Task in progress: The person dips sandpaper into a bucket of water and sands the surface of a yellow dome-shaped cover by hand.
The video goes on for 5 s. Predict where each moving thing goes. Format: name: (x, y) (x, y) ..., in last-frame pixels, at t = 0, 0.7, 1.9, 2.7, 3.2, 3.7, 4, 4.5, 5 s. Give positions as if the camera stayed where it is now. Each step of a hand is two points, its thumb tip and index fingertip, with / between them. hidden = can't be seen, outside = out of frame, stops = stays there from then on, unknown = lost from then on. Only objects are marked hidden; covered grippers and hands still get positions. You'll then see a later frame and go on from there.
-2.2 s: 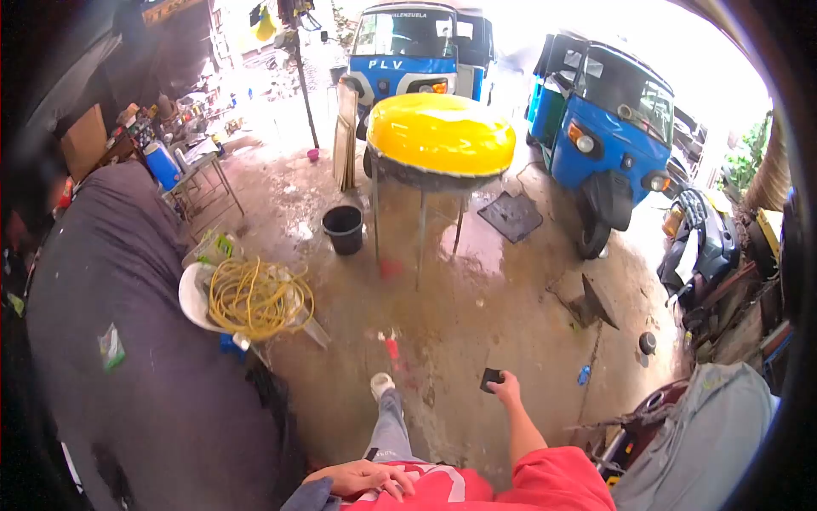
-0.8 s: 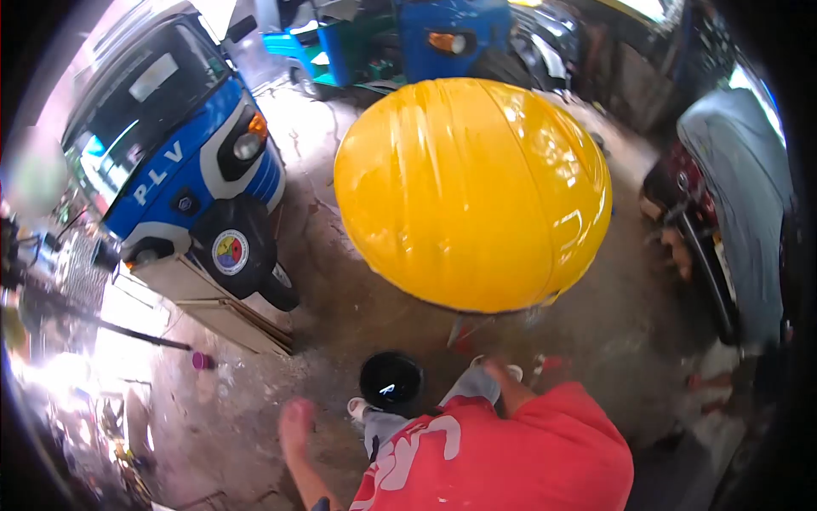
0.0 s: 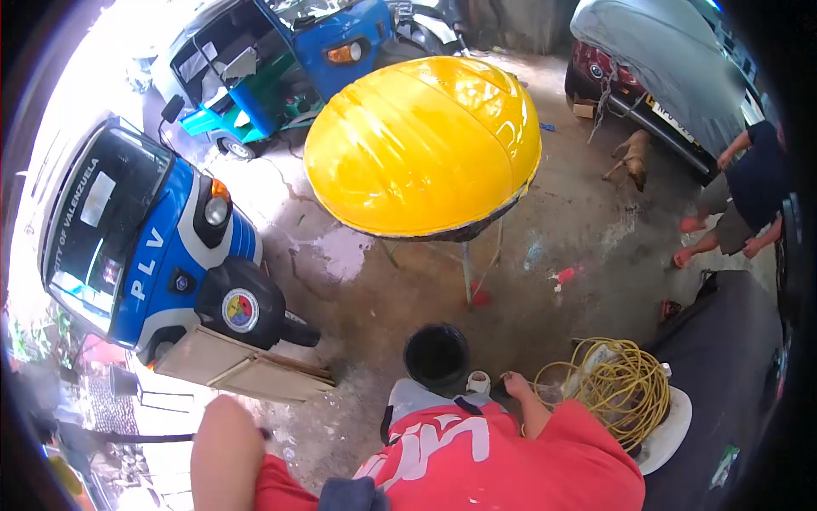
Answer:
black sandpaper piece: (506, 378) (470, 414) (435, 421) (439, 400) (434, 388) hidden hidden hidden hidden
black wet cloth: hidden hidden hidden hidden (429, 377) (421, 369) (414, 372) (408, 375) (332, 322)
left hand: outside (132, 452)/(149, 458) (384, 371)/(389, 364) (435, 372)/(437, 361) (423, 386)/(426, 377) (413, 372)/(401, 348) (331, 376)/(324, 361) (291, 381)/(288, 379) (301, 308)/(319, 311)
right hand: (504, 374)/(501, 374) (465, 411)/(468, 408) (437, 421)/(433, 421) (444, 402)/(438, 401) (444, 388)/(434, 379) (438, 371)/(429, 361) (430, 371)/(421, 363) (422, 365)/(413, 359) (344, 308)/(337, 309)

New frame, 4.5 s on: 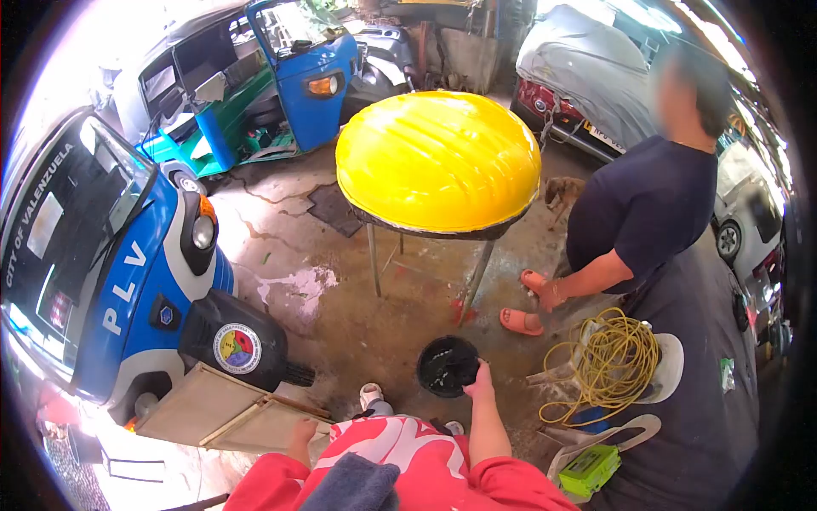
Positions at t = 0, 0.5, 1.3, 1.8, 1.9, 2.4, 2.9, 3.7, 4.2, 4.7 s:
black sandpaper piece: hidden hidden (396, 319) (468, 397) (477, 416) (480, 434) (486, 420) stops
black wet cloth: (462, 370) (391, 329) (324, 313) (337, 283) (345, 276) (372, 277) (363, 281) (359, 191) (426, 159) (429, 156)
left hand: (316, 419)/(309, 419) (358, 318)/(367, 323) (309, 297)/(324, 295) (321, 266)/(337, 265) (329, 260)/(346, 259) (351, 257)/(369, 257) (341, 262)/(360, 261) (350, 169)/(355, 169) (437, 145)/(408, 132) (444, 176)/(417, 143)
right hand: (475, 356)/(464, 353) (403, 311)/(391, 316) (407, 310)/(393, 316) (475, 387)/(471, 398) (483, 405)/(479, 417) (489, 427)/(481, 440) (492, 413)/(487, 421) (489, 415)/(481, 424) (498, 421)/(487, 432) (495, 416)/(486, 427)

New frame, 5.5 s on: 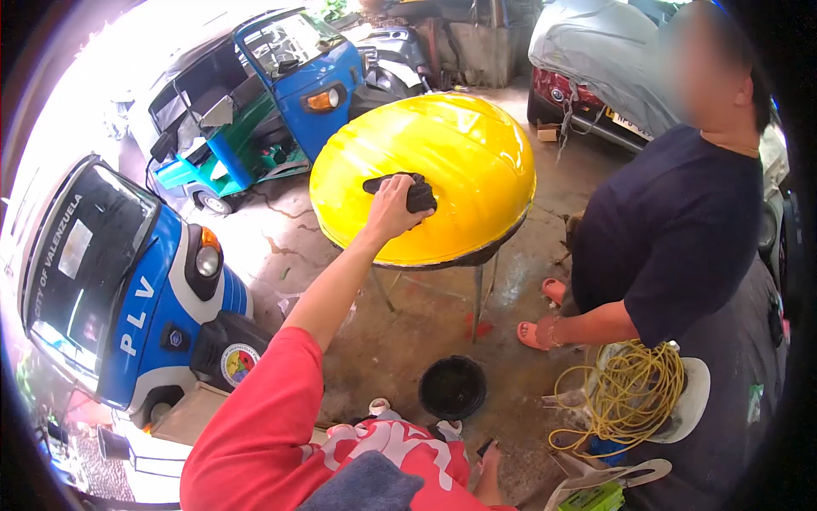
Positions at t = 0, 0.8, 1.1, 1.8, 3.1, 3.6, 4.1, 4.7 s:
black sandpaper piece: (486, 448) (480, 448) (448, 442) (452, 409) (437, 399) (391, 379) (387, 385) (397, 392)
black wet cloth: (408, 193) (411, 200) (356, 158) (447, 182) (373, 121) (392, 163) (348, 140) (439, 212)
left hand: (426, 212)/(410, 183) (420, 215)/(418, 186) (359, 150)/(361, 138) (454, 199)/(458, 170) (379, 114)/(373, 109) (394, 172)/(401, 164) (351, 134)/(350, 130) (431, 238)/(440, 226)
right hand: (494, 437)/(486, 447) (490, 440)/(486, 449) (456, 433)/(451, 445) (458, 401)/(450, 412) (448, 391)/(444, 401) (400, 374)/(400, 387) (399, 379)/(390, 390) (405, 392)/(399, 398)

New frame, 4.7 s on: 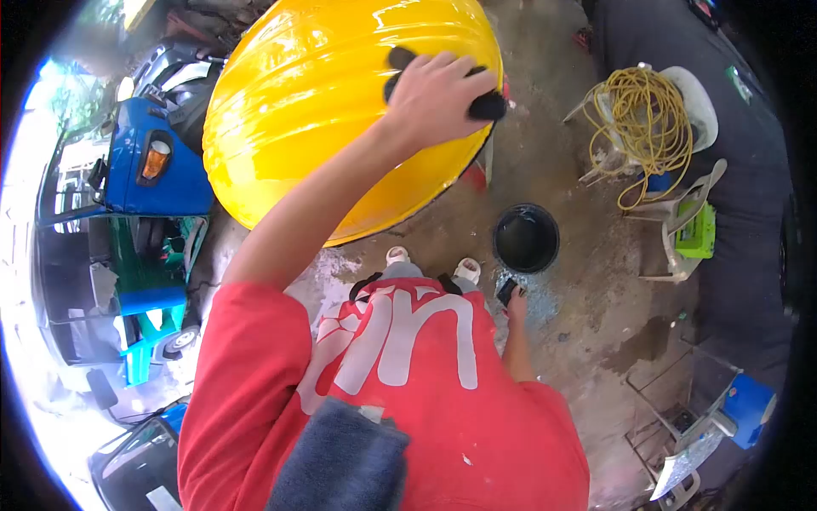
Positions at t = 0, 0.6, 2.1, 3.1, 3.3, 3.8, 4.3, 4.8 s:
black sandpaper piece: (507, 291) (513, 305) (502, 252) (410, 81) (343, 109) (439, 69) (415, 72) (278, 117)
black wet cloth: (447, 87) (242, 207) (264, 125) (311, 9) stops
left hand: (482, 119)/(478, 97) (255, 193)/(238, 193) (274, 116)/(263, 112) (287, 126)/(305, 99) (283, 118)/(299, 89) (284, 119)/(300, 92) (292, 81)/(300, 57) (290, 58)/(295, 36)
right hand: (516, 284)/(511, 293) (518, 293)/(513, 305) (506, 241)/(505, 254) (387, 107)/(422, 90) (326, 126)/(354, 100) (407, 89)/(448, 79) (380, 99)/(416, 82) (268, 154)/(271, 115)

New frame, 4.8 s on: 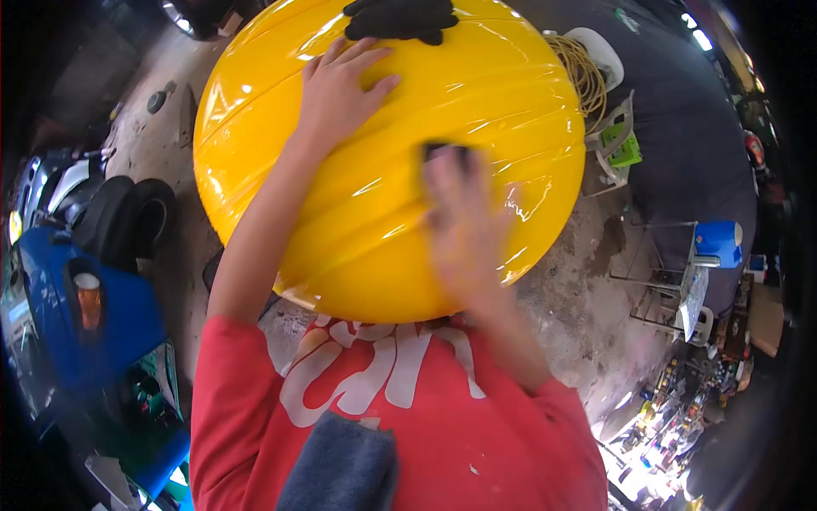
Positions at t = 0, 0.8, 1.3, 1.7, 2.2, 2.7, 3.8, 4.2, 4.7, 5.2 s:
black sandpaper piece: (446, 166) (515, 173) (454, 189) (342, 222) (379, 209) (291, 243) (428, 172) (506, 148) (583, 139) (576, 126)
left hand: (390, 81)/(386, 49) (273, 126)/(266, 89) (282, 243)/(240, 210) (248, 243)/(223, 219) (244, 246)/(225, 220) (243, 248)/(226, 221) (241, 255)/(227, 230) (415, 258)/(391, 216) (426, 215)/(400, 181) (421, 217)/(394, 181)
right hand: (432, 218)/(436, 164) (502, 205)/(514, 166) (449, 224)/(453, 178) (351, 268)/(345, 223) (367, 261)/(351, 220) (310, 290)/(286, 254) (441, 213)/(443, 170) (518, 183)/(518, 147) (572, 150)/(572, 130) (577, 153)/(578, 128)

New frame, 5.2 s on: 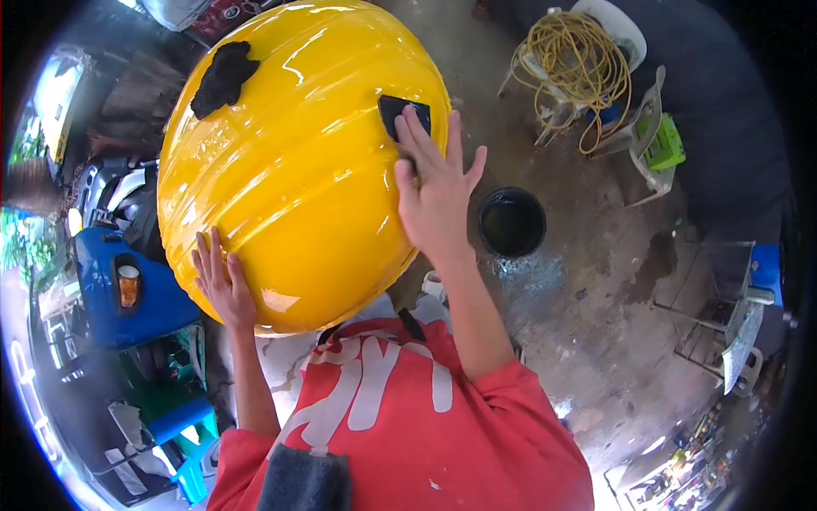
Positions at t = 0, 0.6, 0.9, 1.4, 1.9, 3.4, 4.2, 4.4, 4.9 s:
black sandpaper piece: (403, 120) (427, 119) (290, 189) (227, 240) (181, 290) (264, 176) (438, 83) (218, 196) (185, 246)
left hand: (230, 255)/(214, 229) (233, 254)/(215, 229) (238, 255)/(218, 231) (186, 268)/(175, 255) (162, 262)/(158, 250) (180, 161)/(174, 145) (174, 166)/(171, 153) stops
right hand: (409, 158)/(416, 120) (437, 143)/(441, 117) (307, 210)/(293, 173) (247, 255)/(236, 220) (191, 313)/(179, 285) (264, 215)/(273, 180) (404, 97)/(433, 81) (234, 203)/(231, 169) (196, 260)/(186, 230)

